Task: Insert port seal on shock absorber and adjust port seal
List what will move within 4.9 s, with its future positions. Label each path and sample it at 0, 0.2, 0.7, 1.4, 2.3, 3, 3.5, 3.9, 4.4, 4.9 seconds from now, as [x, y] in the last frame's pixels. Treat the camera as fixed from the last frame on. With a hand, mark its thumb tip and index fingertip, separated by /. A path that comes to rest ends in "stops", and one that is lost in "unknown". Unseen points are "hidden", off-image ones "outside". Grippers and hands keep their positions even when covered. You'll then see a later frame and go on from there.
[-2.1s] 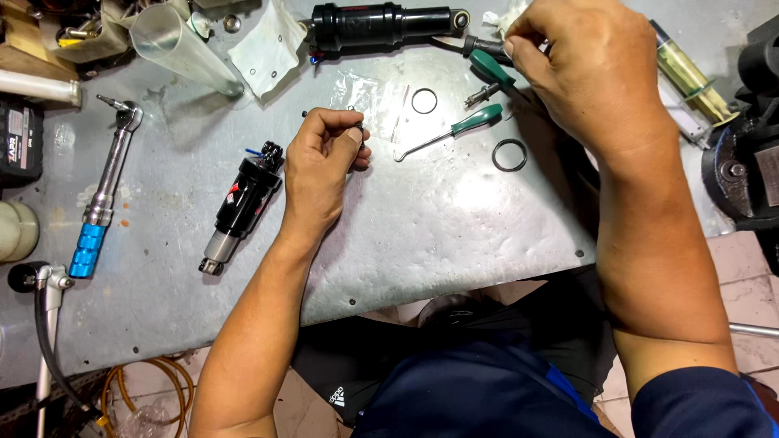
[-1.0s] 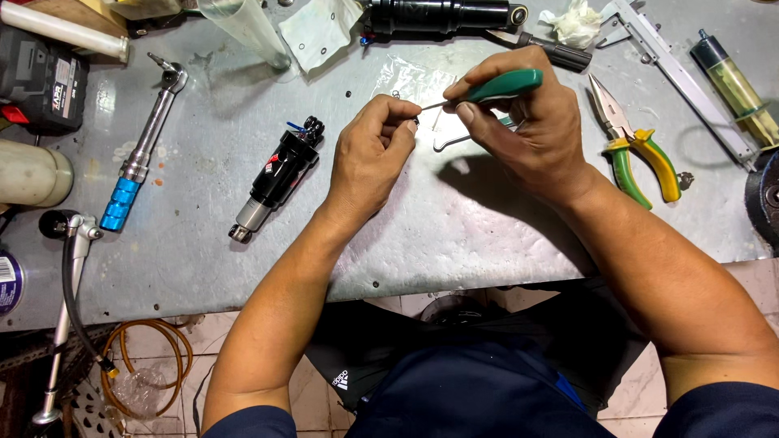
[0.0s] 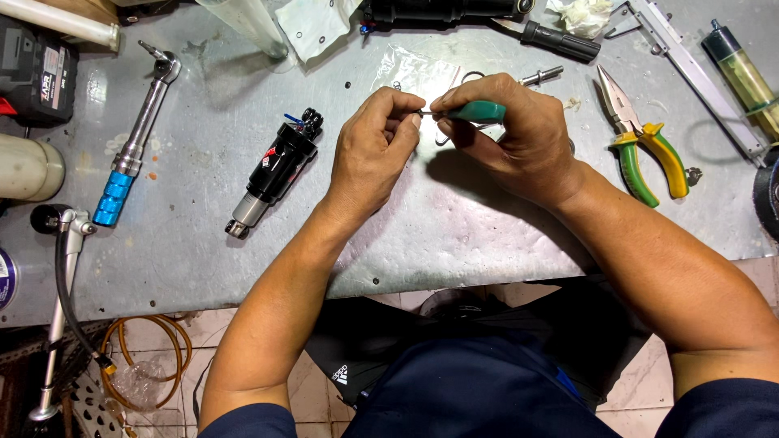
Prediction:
green-handled straight pick: [466, 112] [466, 112] [464, 116] [468, 116] [471, 121] [472, 121] [487, 108] [490, 98] [487, 99] [497, 94]
left hand: [413, 118]/[422, 110] [414, 122]/[425, 108] [416, 124]/[425, 111] [417, 122]/[426, 108] [415, 121]/[424, 107] [414, 120]/[430, 101] [417, 116]/[427, 102] [416, 117]/[426, 99] [418, 121]/[428, 102] [416, 115]/[417, 93]
right hand: [442, 122]/[445, 103] [443, 120]/[446, 103] [441, 125]/[444, 107] [443, 125]/[446, 106] [444, 128]/[451, 109] [444, 127]/[451, 109] [458, 114]/[471, 98] [461, 105]/[471, 88] [460, 106]/[467, 89] [471, 100]/[480, 83]

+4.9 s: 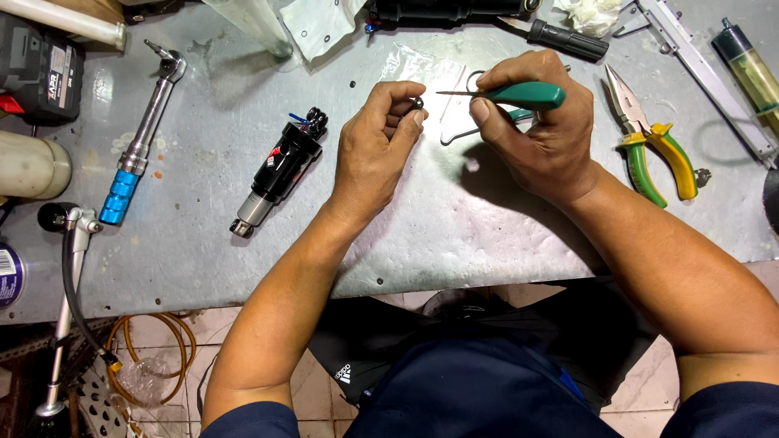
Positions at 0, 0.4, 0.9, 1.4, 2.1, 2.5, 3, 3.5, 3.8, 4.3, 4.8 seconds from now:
green-handled straight pick: [503, 94] [496, 95] [497, 90] [497, 91] [496, 93] [497, 92] [490, 99] [491, 93] [487, 98] [479, 112] [467, 102]
left hand: [420, 114]/[421, 92] [421, 119]/[428, 100] [421, 119]/[430, 99] [420, 120]/[431, 99] [421, 121]/[432, 100] [423, 120]/[430, 103] [422, 122]/[431, 105] [424, 123]/[435, 109] [427, 124]/[434, 110] [419, 120]/[426, 112] [411, 107]/[413, 100]
right hand: [476, 99]/[485, 83] [470, 99]/[470, 91] [472, 96]/[471, 93] [473, 96]/[473, 95] [472, 97]/[473, 96] [472, 97]/[473, 95] [467, 101]/[469, 99] [469, 95]/[471, 94] [464, 100]/[468, 99] [459, 115]/[460, 107] [464, 109]/[472, 92]

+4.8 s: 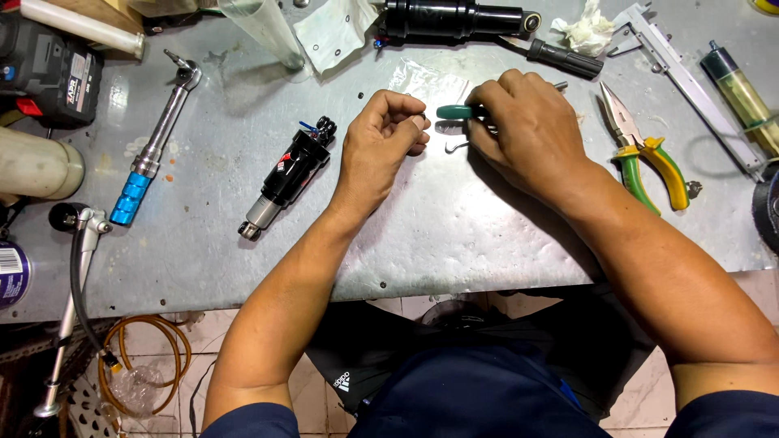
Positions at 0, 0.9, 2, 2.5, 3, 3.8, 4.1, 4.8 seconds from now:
green-handled straight pick: [477, 112] [462, 112] [462, 112] [462, 112] [462, 112] [462, 112] [462, 112] [475, 90]
small black shock valve part with seal: [421, 118] [440, 128] [443, 121] [442, 124] [438, 121] [429, 117] [423, 118] [425, 124]
left hand: [420, 118]/[422, 112] [430, 129]/[440, 120] [439, 130]/[440, 111] [441, 133]/[440, 112] [437, 131]/[439, 113] [431, 122]/[434, 104] [422, 127]/[432, 111] [424, 134]/[435, 118]
right hand: [469, 121]/[477, 105] [449, 129]/[449, 126] [455, 118]/[453, 115] [455, 119]/[455, 119] [451, 119]/[449, 117] [449, 127]/[435, 120] [474, 96]/[471, 83] [488, 93]/[492, 82]

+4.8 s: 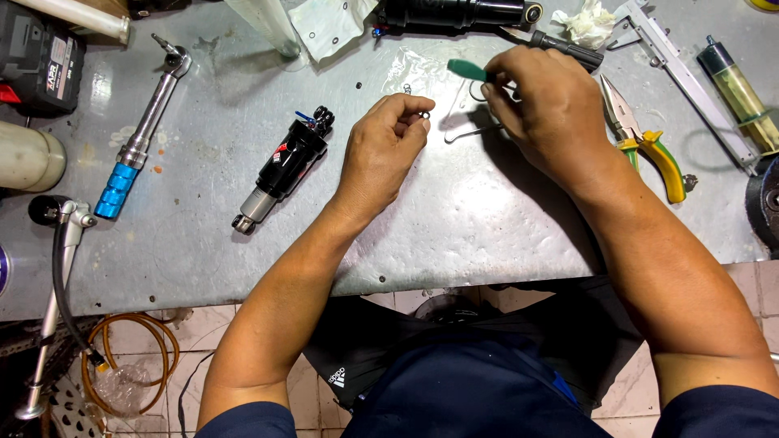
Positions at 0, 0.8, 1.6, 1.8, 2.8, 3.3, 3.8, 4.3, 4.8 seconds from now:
green-handled straight pick: [484, 75] [473, 111] [462, 116] [463, 116] [455, 119] [445, 124] [438, 127] stops
left hand: [423, 124]/[434, 109] [425, 128]/[440, 113] [424, 123]/[440, 104] [424, 124]/[440, 104] [426, 126]/[442, 112] [426, 127]/[440, 116] [428, 124]/[443, 113] [424, 123]/[443, 113] [422, 124]/[439, 123]
right hand: [488, 83]/[493, 72] [460, 126]/[454, 106] [462, 126]/[451, 107] [459, 127]/[452, 106] [463, 127]/[446, 111] [452, 132]/[443, 111] [458, 129]/[445, 113] [461, 128]/[444, 112] [459, 136]/[440, 116]

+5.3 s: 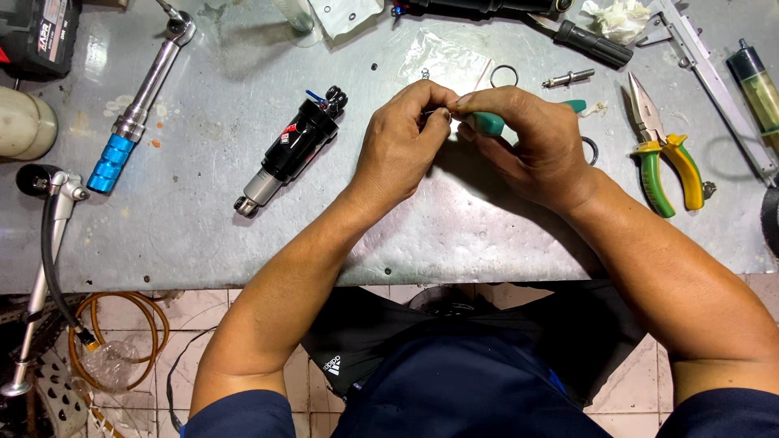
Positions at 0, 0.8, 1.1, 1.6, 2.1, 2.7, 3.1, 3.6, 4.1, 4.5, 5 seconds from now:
green-handled straight pick: [480, 122] [477, 124] [485, 114] [485, 117] [489, 114] [496, 117] [534, 84] [483, 131] [473, 135] [523, 88] [554, 84]
small black shock valve part with seal: [441, 111] [439, 111] [441, 109] [440, 110] [445, 103] [438, 96] [439, 93] stops
left hand: [440, 112]/[458, 110] [441, 115]/[458, 115] [440, 118]/[463, 102] [443, 114]/[462, 105] [441, 110]/[460, 96] [438, 104]/[450, 87] [441, 106]/[449, 85] [447, 104]/[447, 83] [443, 108]/[447, 86] [443, 101]/[442, 80] [449, 95]/[448, 80]
right hand: [475, 127]/[462, 107] [479, 132]/[461, 110] [482, 119]/[469, 99] [479, 123]/[469, 103] [483, 118]/[475, 98] [486, 123]/[482, 102] [529, 90]/[516, 81] [470, 121]/[461, 94] [473, 106]/[452, 92] [508, 90]/[499, 80] [525, 86]/[508, 75]

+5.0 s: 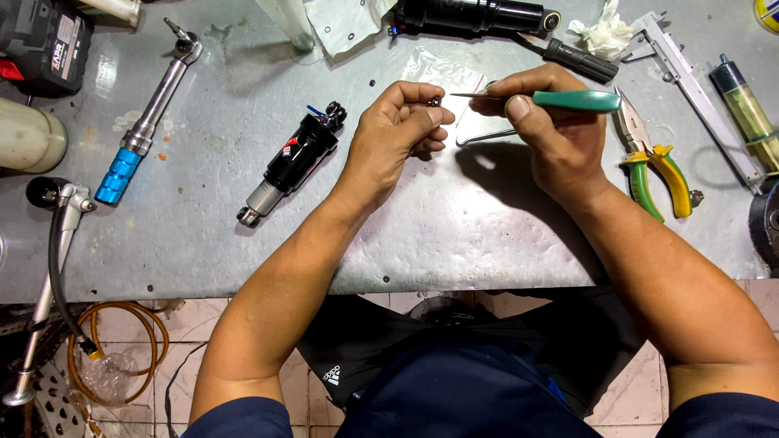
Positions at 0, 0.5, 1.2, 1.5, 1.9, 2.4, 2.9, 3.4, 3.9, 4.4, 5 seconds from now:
green-handled straight pick: [538, 99] [533, 89] [535, 74] [536, 67] [531, 68] [528, 67] [526, 70] [529, 76] [540, 99] [526, 99] [521, 108]
right hand: [510, 100]/[496, 90] [499, 95]/[493, 89] [506, 75]/[496, 71] [515, 69]/[490, 74] [496, 80]/[486, 78] [494, 80]/[480, 81] [491, 84]/[482, 82] [487, 87]/[479, 82] [495, 97]/[489, 88] [481, 96]/[473, 89] [480, 103]/[473, 94]

